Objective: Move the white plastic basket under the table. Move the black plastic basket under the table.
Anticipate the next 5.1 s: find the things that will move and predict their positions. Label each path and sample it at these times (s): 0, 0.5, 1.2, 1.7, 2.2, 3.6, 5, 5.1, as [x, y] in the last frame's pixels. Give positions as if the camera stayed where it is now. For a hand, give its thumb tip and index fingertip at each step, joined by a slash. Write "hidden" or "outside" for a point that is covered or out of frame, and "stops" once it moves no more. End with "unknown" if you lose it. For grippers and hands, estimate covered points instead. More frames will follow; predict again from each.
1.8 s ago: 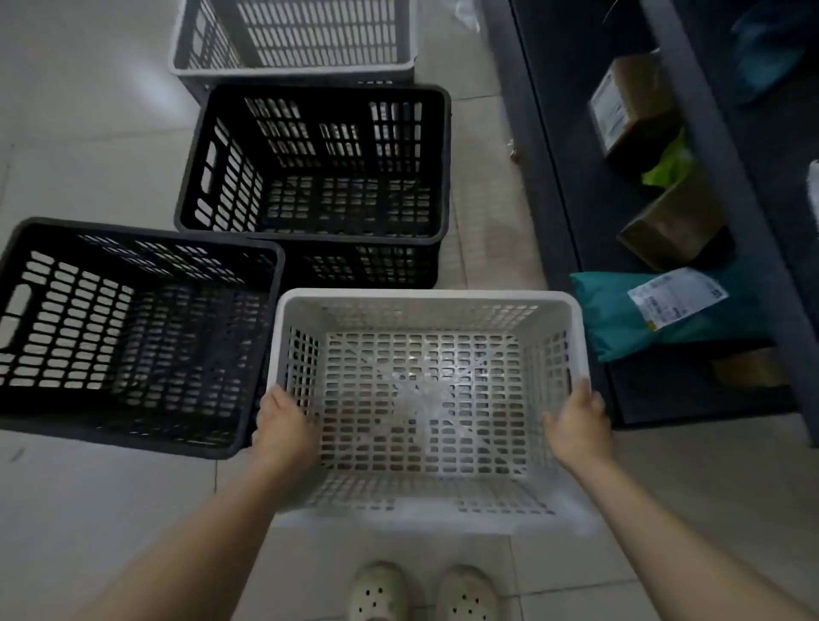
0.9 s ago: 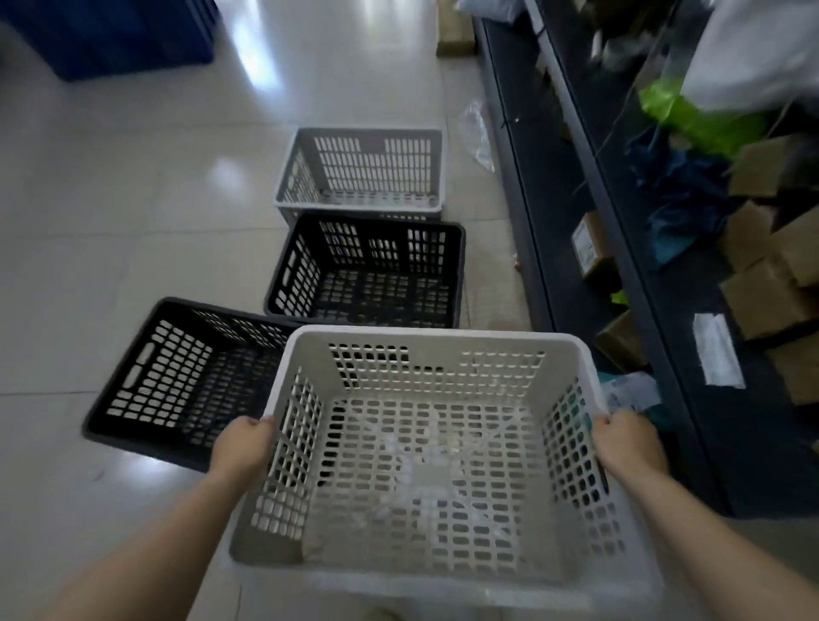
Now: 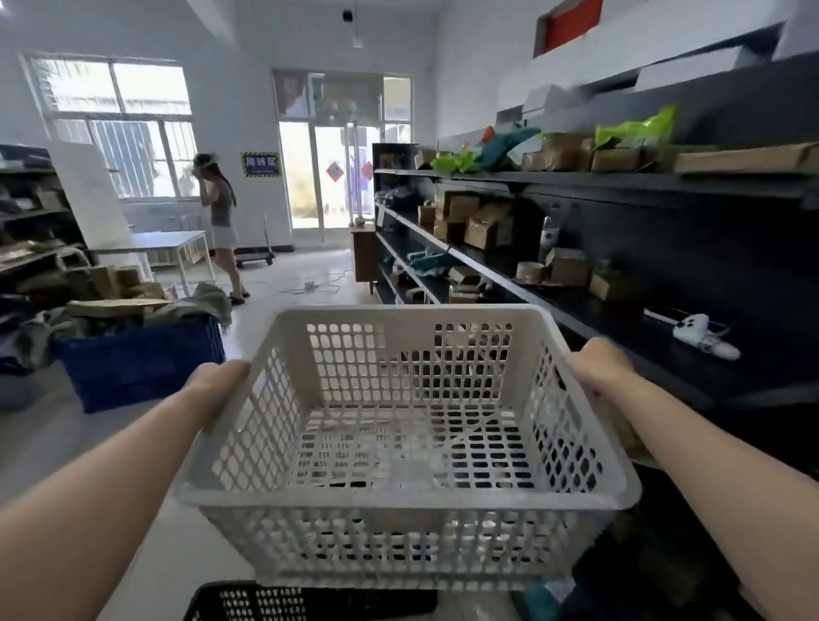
white plastic basket: [409, 442] outside hidden outside outside outside hidden hidden
left hand: [250, 365]/[245, 387] [438, 402]/[427, 411] outside outside outside outside [415, 305]/[412, 295] [389, 302]/[389, 292]
right hand: [566, 352]/[579, 369] outside unknown

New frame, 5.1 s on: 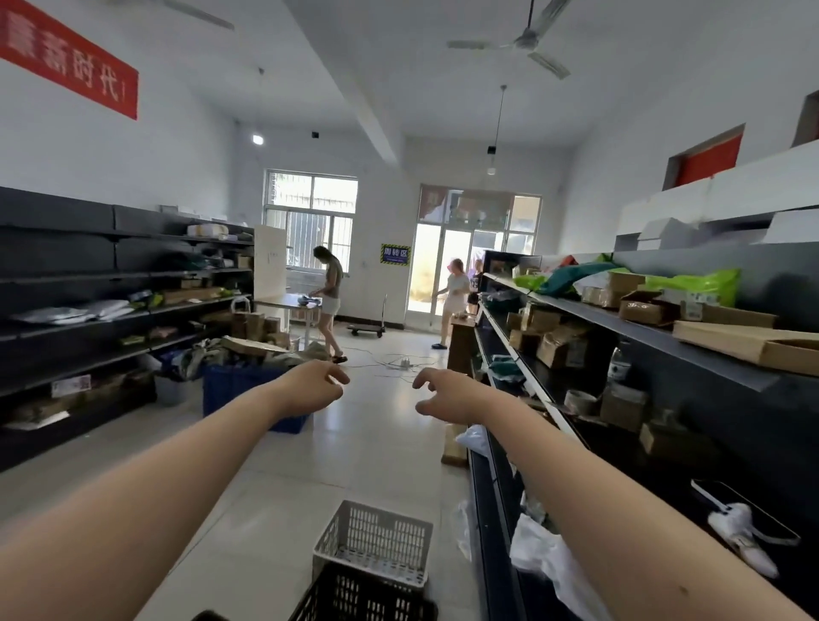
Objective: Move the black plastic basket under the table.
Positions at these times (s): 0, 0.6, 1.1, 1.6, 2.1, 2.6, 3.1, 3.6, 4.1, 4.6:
black plastic basket: [209, 616] [209, 616] [209, 616] [209, 616] outside outside outside [268, 463] [295, 406] outside
left hand: [339, 391]/[351, 385] [285, 358]/[297, 355] [269, 350]/[282, 352] [222, 524]/[228, 527] outside outside [173, 596]/[163, 600] [237, 410]/[222, 420] [302, 323]/[291, 339] [446, 392]/[441, 406]
right hand: [421, 403]/[415, 383] [326, 368]/[324, 353] [304, 370]/[312, 360] [281, 565]/[299, 559] outside outside outside [379, 456]/[384, 468] [459, 381]/[457, 403] unknown

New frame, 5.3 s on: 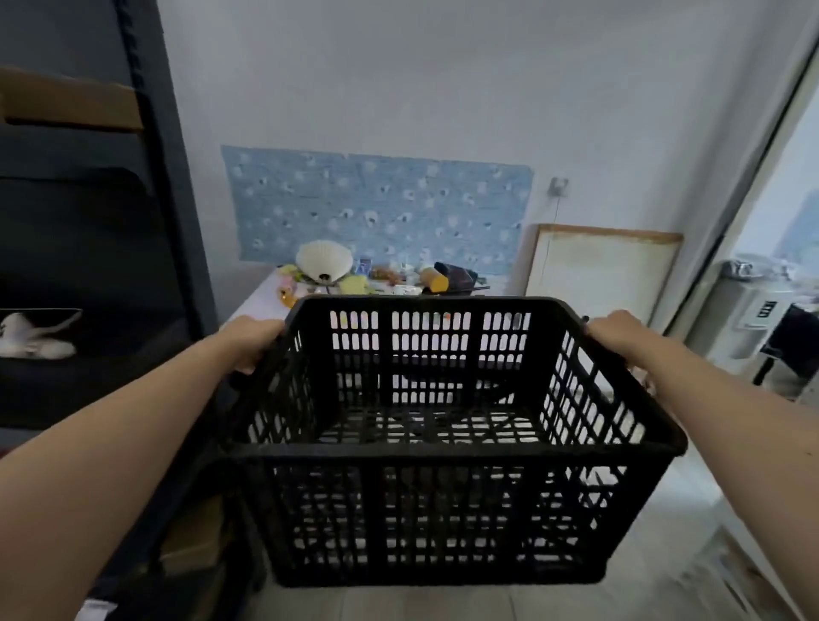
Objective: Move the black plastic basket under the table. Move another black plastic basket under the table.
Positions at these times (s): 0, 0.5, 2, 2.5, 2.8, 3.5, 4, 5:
black plastic basket: [442, 438] [430, 378] [430, 429] [421, 444] [421, 444] hidden hidden hidden
left hand: [284, 334]/[274, 348] [353, 360]/[343, 371] [379, 426]/[374, 429] [376, 344]/[376, 344] [302, 312]/[299, 306] outside unknown
right hand: [593, 331]/[601, 346] [530, 366]/[531, 368] [487, 432]/[488, 434] [419, 346]/[415, 344] [329, 326]/[317, 321] outside unknown

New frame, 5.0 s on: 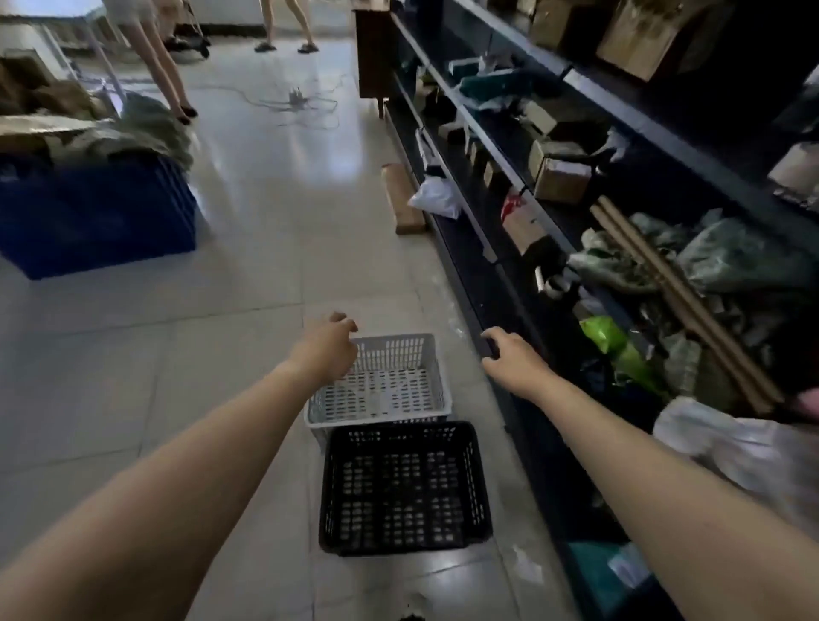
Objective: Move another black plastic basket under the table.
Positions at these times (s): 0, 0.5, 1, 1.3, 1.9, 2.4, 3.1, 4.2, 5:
black plastic basket with wide ribs: [403, 487] [403, 487] [407, 486] [418, 473] [398, 222] [508, 194] hidden hidden outside
left hand: [350, 344]/[353, 330] [338, 460]/[336, 457] [329, 483]/[328, 483] [328, 456]/[333, 464] [231, 160]/[231, 176] outside unknown
right hand: [485, 360]/[481, 336] [478, 456]/[488, 458] [480, 477]/[481, 482] [500, 448]/[499, 453] [579, 185]/[595, 181] outside unknown

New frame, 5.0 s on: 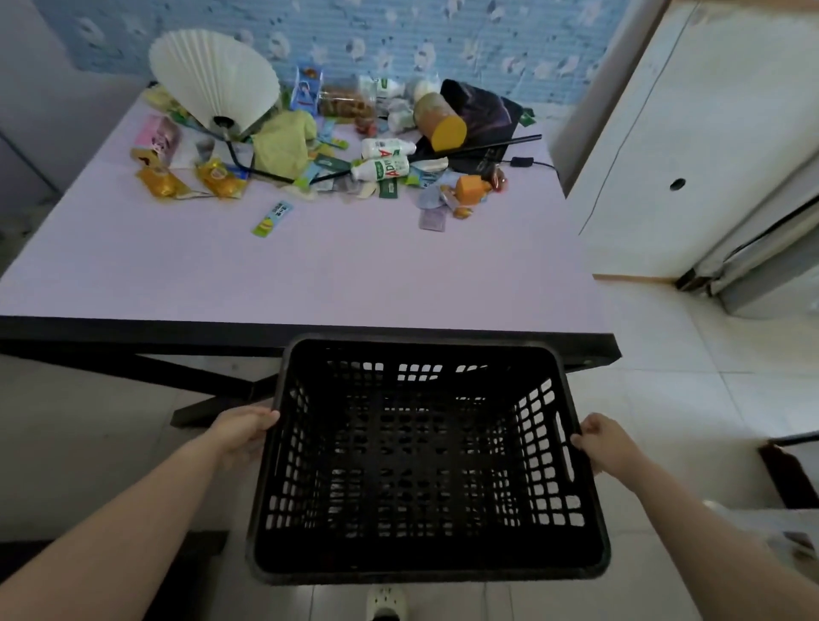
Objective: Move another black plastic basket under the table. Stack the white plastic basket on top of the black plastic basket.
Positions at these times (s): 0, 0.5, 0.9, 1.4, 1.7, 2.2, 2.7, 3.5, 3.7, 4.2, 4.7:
black plastic basket with wide ribs: [426, 457] [428, 458] [388, 453] stops
left hand: [277, 420]/[282, 417] [287, 403]/[281, 389] [169, 398]/[188, 371] unknown
right hand: [581, 444]/[590, 443] [567, 415]/[575, 401] [370, 374]/[364, 337] unknown

